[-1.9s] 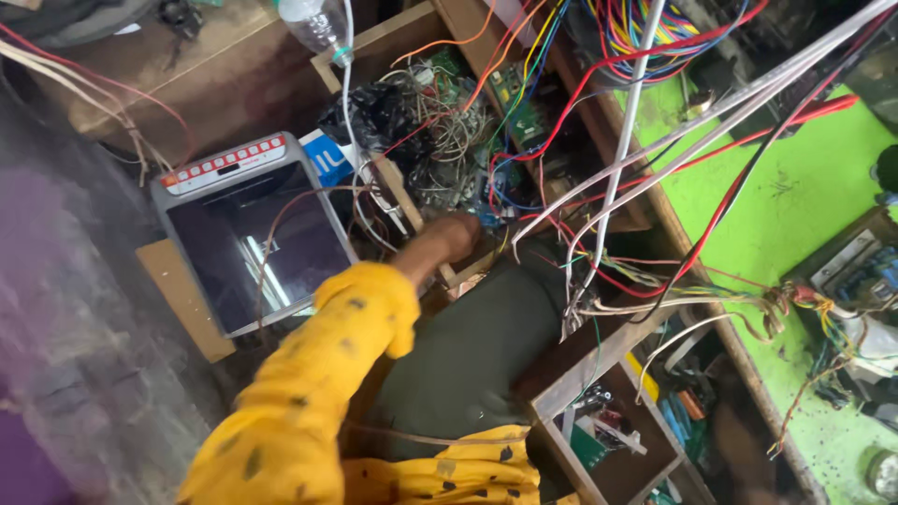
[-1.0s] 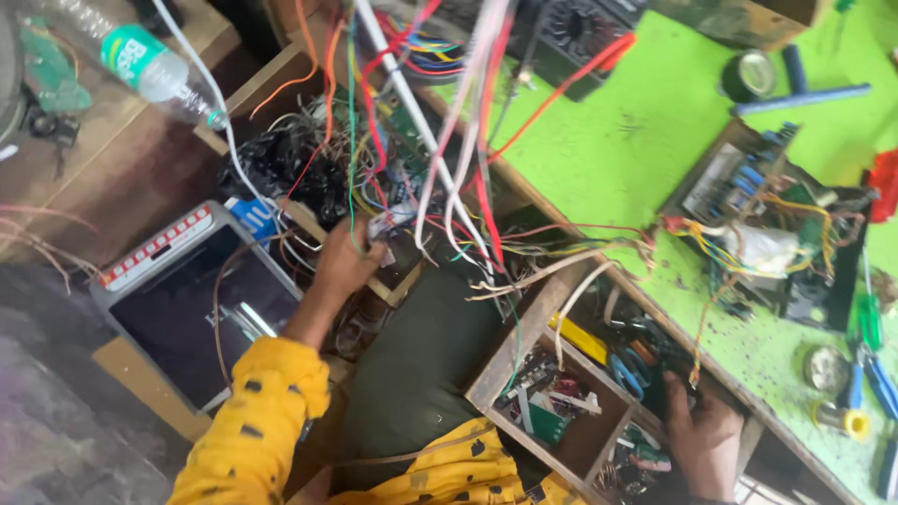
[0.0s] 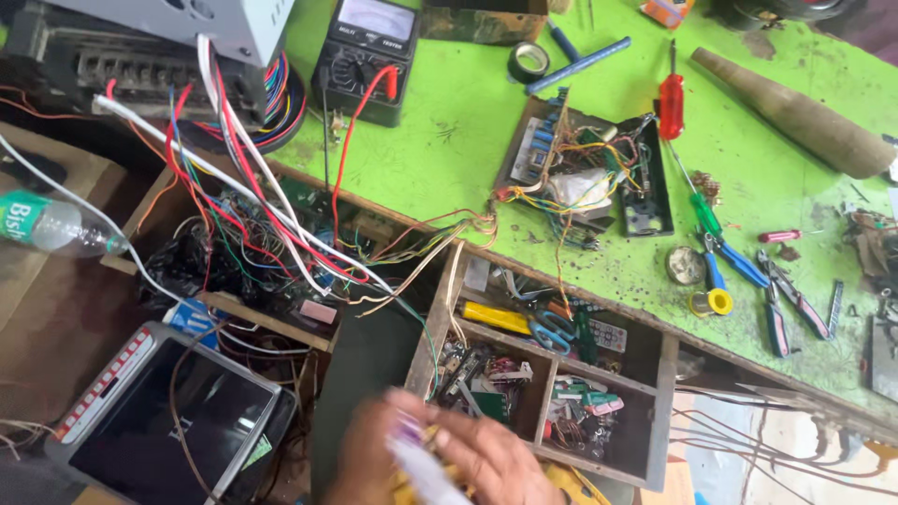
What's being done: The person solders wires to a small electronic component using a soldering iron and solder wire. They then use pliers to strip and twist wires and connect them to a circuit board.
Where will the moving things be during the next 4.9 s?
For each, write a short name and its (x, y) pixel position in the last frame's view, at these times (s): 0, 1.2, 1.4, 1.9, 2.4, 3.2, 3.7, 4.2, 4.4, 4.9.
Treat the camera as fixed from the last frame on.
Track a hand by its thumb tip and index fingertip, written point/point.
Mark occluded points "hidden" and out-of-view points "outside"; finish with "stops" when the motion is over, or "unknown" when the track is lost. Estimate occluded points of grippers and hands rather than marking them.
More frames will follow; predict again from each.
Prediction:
wooden compartment drawer: (547, 372) (528, 320) (526, 316) (514, 312) hidden hidden hidden hidden hidden hidden
white glue tube with purple cap: (422, 463) (754, 105) (754, 105) hidden hidden hidden hidden hidden hidden hidden
twisted yellow-orange wire: (560, 274) (560, 274) (560, 274) (560, 274) (560, 274) (560, 274) (560, 274) (581, 241) (576, 241) (571, 238)
left hand: (405, 411)/(405, 403) (486, 327)/(493, 298) (481, 333)/(465, 291) (445, 316)/(406, 248) (435, 310)/(427, 268) (499, 298)/(501, 264) (502, 281)/(528, 269) (560, 291)/(568, 274) (551, 292)/(558, 277) (533, 278)/(537, 263)
right hand: (455, 471)/(462, 422) (786, 205)/(804, 192) (662, 340)/(666, 335) (563, 356)/(573, 349) (564, 311)/(570, 304) (547, 324)/(564, 304) (568, 355)/(584, 350) (557, 321)/(564, 315) (557, 318)/(560, 303) (554, 318)/(557, 310)

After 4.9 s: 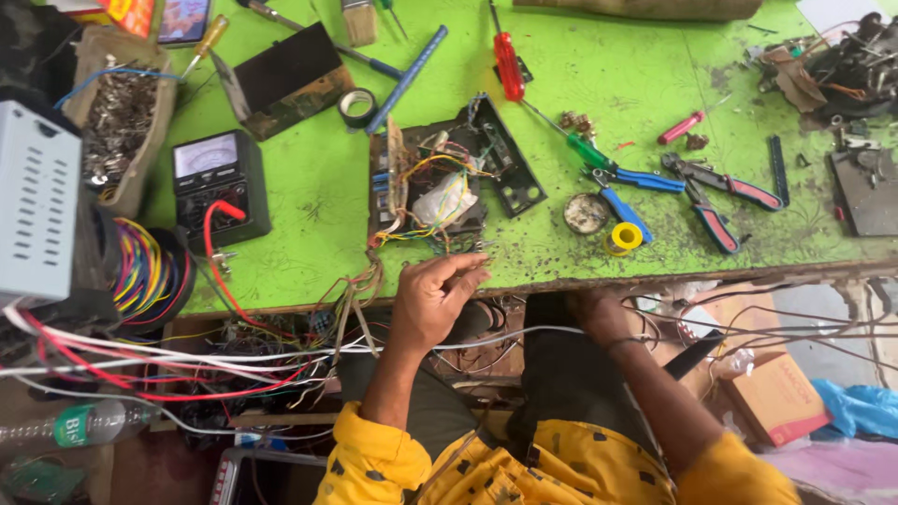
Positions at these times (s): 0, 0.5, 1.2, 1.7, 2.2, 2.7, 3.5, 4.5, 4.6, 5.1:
wired circuit board assembly on black base: (425, 185) (425, 185) (425, 185) (425, 185) (425, 185) (425, 185) (425, 185) (421, 180) (416, 176) (384, 172)
black plastic front panel: (504, 157) (504, 157) (504, 157) (504, 157) (504, 157) (504, 157) (504, 157) (504, 157) (504, 157) (462, 136)
twisted yellow-orange wire: (449, 247) (449, 250) (442, 248) (446, 244) (445, 248) (444, 252) (444, 243) (494, 279) stops
left hand: (483, 275)/(482, 258) (483, 280)/(480, 263) (449, 274)/(449, 261) (452, 266)/(453, 254) (448, 272)/(447, 259) (450, 280)/(448, 268) (432, 259)/(436, 251) (493, 246)/(464, 205) (488, 241)/(460, 208) (418, 218)/(396, 212)
right hand: (553, 286)/(556, 276) (564, 306)/(558, 294) (550, 287)/(557, 288) (582, 315)/(575, 302) (559, 271)/(568, 272) (573, 313)/(575, 297) (584, 315)/(581, 307) (543, 325)/(554, 300) (526, 261)/(549, 226) (464, 214)/(485, 153)

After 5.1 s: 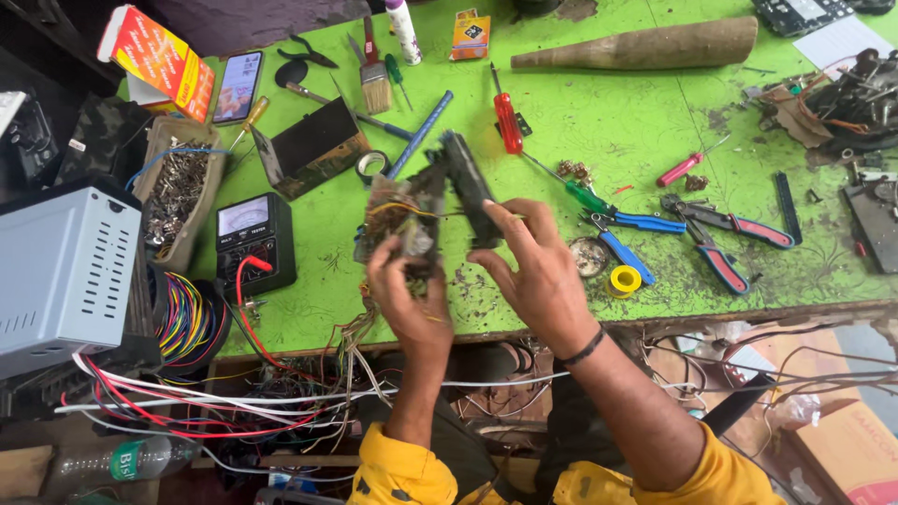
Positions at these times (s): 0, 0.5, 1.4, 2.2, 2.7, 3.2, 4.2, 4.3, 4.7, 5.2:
wired circuit board assembly on black base: (401, 224) (382, 213) (447, 229) (459, 222) (459, 230) (457, 234) (446, 253) stops
black plastic front panel: (470, 189) (432, 205) (509, 221) (556, 206) (525, 219) stops
twisted yellow-orange wire: (506, 321) (506, 321) (506, 321) (506, 321) hidden hidden (480, 324) (481, 321) (485, 330) (488, 344)
left hand: (438, 264)/(417, 259) (403, 249)/(385, 259) (502, 281)/(488, 263) (513, 266)/(502, 233) (508, 299)/(486, 289) (511, 302)/(493, 290) (499, 390)/(498, 351) (499, 388)/(499, 348) (498, 381)/(492, 361) (496, 492)/outside
right hand: (478, 259)/(493, 203) (432, 318)/(445, 272) (532, 260)/(554, 219) (585, 267)/(584, 237) (518, 275)/(520, 257) (526, 269)/(522, 265) (526, 352)/(518, 328) (533, 355)/(522, 330) (721, 330)/(727, 314) (544, 498)/(522, 434)

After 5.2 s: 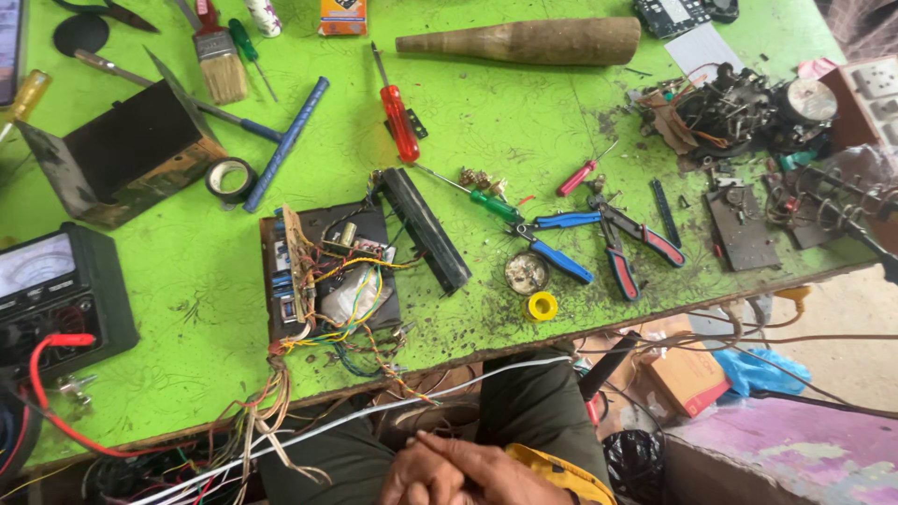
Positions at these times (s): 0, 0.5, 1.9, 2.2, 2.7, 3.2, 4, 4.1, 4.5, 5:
small metal potentiometer: (74, 386) (74, 386) (74, 386) (74, 386) (74, 386) (74, 386) hidden hidden hidden (167, 359)
left hand: (412, 500)/outside (420, 467)/(422, 490) (438, 405)/(452, 453) (389, 407)/(415, 455) (243, 423)/(312, 466) (426, 412)/(439, 462) (335, 376)/(327, 387) (267, 356)/(218, 356) (196, 314)/(124, 342) (209, 347)/(180, 346)
right hand: (459, 493)/(432, 434) (445, 473)/(434, 433) (482, 444)/(470, 405) (477, 439)/(462, 417) (494, 404)/(482, 383) (486, 431)/(471, 403) (503, 325)/(495, 324) (508, 279)/(501, 278) (492, 282)/(486, 274) (487, 286)/(484, 283)

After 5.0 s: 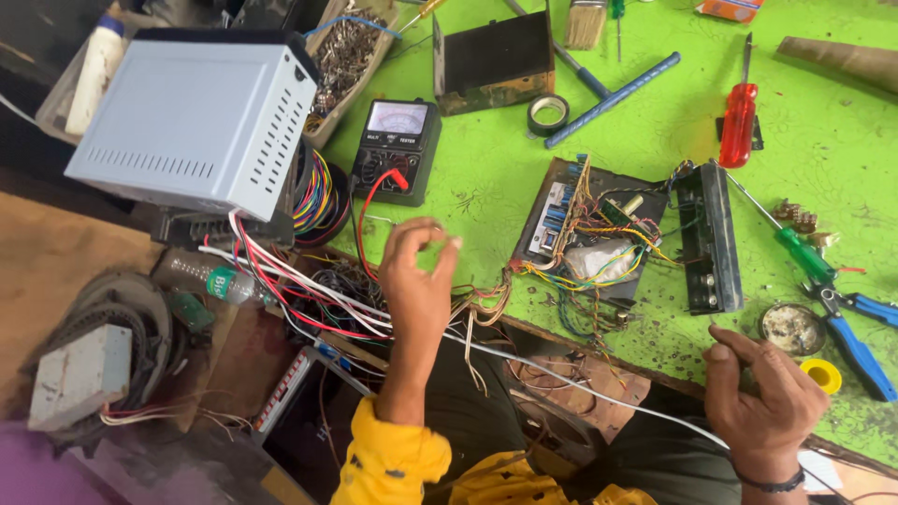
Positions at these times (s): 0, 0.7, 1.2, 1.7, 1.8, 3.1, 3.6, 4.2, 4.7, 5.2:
black plastic front panel: (709, 238) (709, 238) (713, 243) (710, 256) (707, 256) (733, 254) stops
twisted yellow-orange wire: (603, 346) (603, 346) (603, 346) (603, 346) (619, 374) (585, 328) (579, 322) (588, 351) stops
small metal potentiometer: (436, 234) (493, 266) (457, 243) (477, 240) stops
bunch of small brass-coloured components: (798, 219) (798, 219) (798, 219) (798, 219) (798, 219) (823, 219) outside (690, 353) (550, 451) hidden
left hand: (452, 243)/(437, 231) (492, 280)/(487, 251) (467, 250)/(461, 223) (576, 317)/(573, 280) (603, 372)/(619, 335) (587, 369)/(593, 352) (591, 372)/(594, 353) (543, 398)/(592, 408) (560, 397)/(557, 433) (597, 410)/(593, 432)
right hand: (724, 340)/(721, 335) (722, 335)/(722, 324) (697, 314)/(746, 289) (680, 330)/(736, 321) (672, 331)/(729, 322) (816, 213)/(803, 198) outside (544, 467)/(549, 446) (711, 430)/(720, 425) (743, 409)/(755, 394)

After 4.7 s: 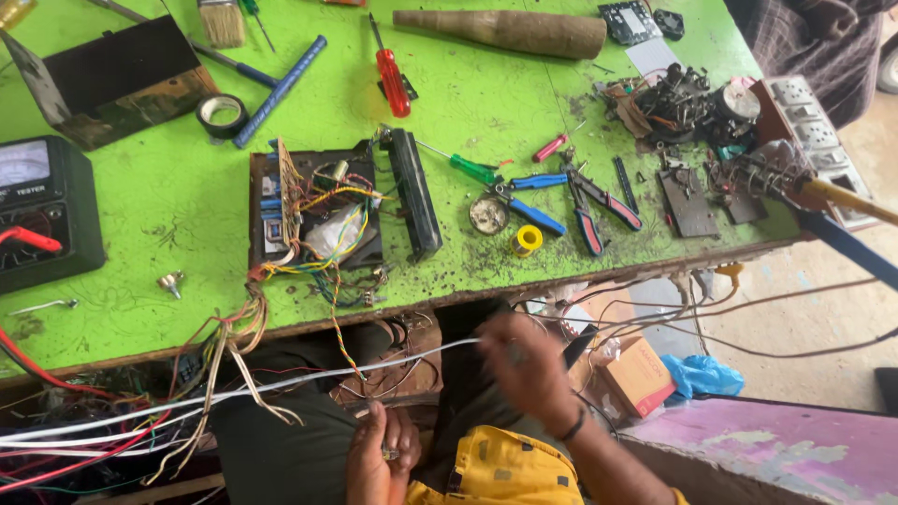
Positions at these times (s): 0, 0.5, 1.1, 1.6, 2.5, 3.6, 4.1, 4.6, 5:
wooden compartment drawer: hidden hidden (418, 302) (422, 324) (432, 353) (436, 347) hidden hidden hidden
bunch of small brass-coloured components: (389, 452) hidden hidden hidden hidden hidden (407, 443) hidden hidden
left hand: (378, 397)/(392, 431) (412, 386)/(420, 408) (417, 372)/(419, 393) (418, 386)/(418, 381) (402, 412)/(409, 435) (412, 396)/(417, 398) (424, 424)/(429, 415) (450, 413)/(448, 380) (432, 383)/(429, 375)
right hand: (489, 343)/(491, 335) (500, 314)/(501, 299) (397, 290)/(411, 259) (451, 359)/(443, 343) (539, 378)/(546, 354) (517, 358)/(526, 334) (496, 314)/(541, 289) (454, 369)/(410, 388) (413, 358)/(376, 366)

